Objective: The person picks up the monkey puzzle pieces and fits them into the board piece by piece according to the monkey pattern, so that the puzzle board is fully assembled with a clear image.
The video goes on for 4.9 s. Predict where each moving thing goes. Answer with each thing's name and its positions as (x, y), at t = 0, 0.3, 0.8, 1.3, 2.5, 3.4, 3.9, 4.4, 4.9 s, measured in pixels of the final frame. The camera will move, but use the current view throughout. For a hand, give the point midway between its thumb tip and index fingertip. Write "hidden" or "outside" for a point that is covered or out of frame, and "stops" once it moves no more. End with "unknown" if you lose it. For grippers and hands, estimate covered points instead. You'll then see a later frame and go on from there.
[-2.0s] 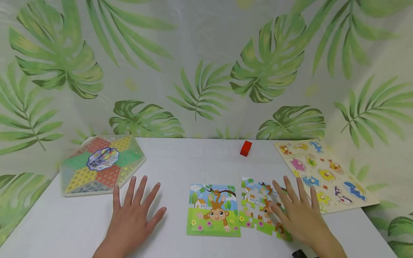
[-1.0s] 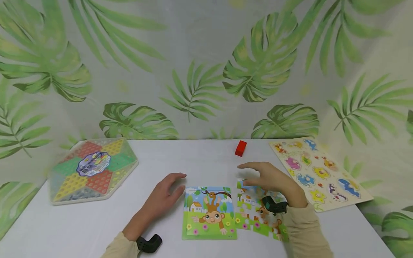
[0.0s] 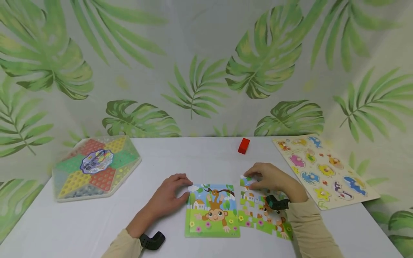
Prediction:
puzzle corner piece with cloud and leaves: (247, 181) (247, 181) (247, 178) (244, 174) (218, 180) (203, 193) (199, 193) stops
right hand: (248, 181) (249, 181) (249, 180) (246, 175) (221, 182) (211, 193) (207, 196) (202, 197) (202, 196)

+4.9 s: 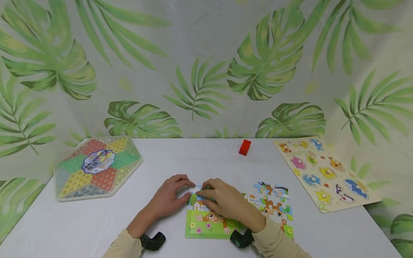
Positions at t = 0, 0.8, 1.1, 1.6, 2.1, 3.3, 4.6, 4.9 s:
right hand: (203, 197) (204, 197) (205, 197) (207, 195) (216, 199) (234, 187) (245, 184) (247, 185)

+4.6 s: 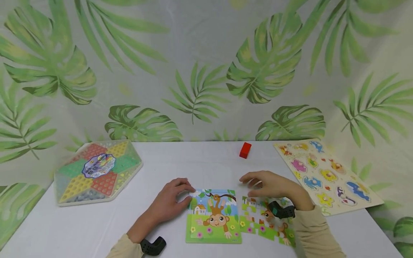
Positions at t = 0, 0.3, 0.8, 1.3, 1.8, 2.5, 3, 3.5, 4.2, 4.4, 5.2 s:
puzzle edge piece with branch and monkey tail: hidden hidden hidden (263, 188) (261, 187) (258, 185) (258, 185) (257, 185) (250, 180) (247, 180) (238, 183)
right hand: (245, 187) (248, 188) (251, 191) (259, 188) (259, 187) (261, 188) (261, 187) (260, 186) (253, 180) (251, 180) (241, 184)

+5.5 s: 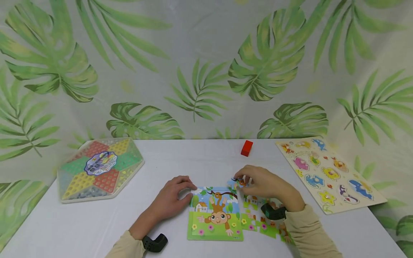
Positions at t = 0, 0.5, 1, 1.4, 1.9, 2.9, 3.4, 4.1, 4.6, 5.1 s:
puzzle edge piece with branch and monkey tail: (236, 183) (234, 184) (228, 188) (225, 189) (223, 191) (221, 192) (220, 192) (217, 194) (215, 196) (213, 196)
right hand: (240, 183) (238, 185) (232, 188) (230, 190) (227, 192) (226, 192) (224, 192) (222, 195) (219, 197) (216, 198)

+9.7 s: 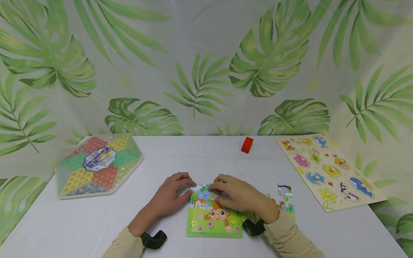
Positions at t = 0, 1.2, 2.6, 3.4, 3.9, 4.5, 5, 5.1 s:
puzzle corner piece with branch and sky: (285, 190) (285, 190) hidden hidden (283, 189) (276, 183) stops
right hand: (215, 193) (216, 192) (251, 196) (261, 190) (279, 189) (272, 184) stops

